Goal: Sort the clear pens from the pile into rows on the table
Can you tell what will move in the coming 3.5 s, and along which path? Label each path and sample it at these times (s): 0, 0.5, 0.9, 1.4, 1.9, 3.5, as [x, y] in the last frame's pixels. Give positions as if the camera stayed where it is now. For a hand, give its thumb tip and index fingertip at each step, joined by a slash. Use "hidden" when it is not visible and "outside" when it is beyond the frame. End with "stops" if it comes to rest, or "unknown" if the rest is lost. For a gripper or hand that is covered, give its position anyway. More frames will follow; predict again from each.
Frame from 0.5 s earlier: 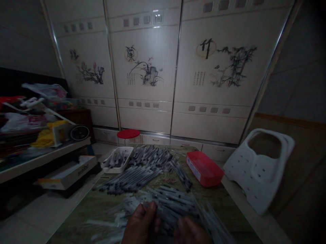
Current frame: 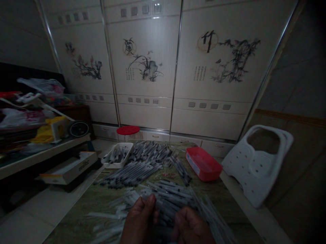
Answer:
clear pen with black tip: [166, 207] [163, 209] [164, 208] [134, 196] [121, 195] hidden
left hand: [155, 195]/[153, 208] [151, 194]/[149, 205] [153, 194]/[151, 205] [123, 189]/[125, 187] [127, 195]/[128, 189] [108, 192]/[113, 195]

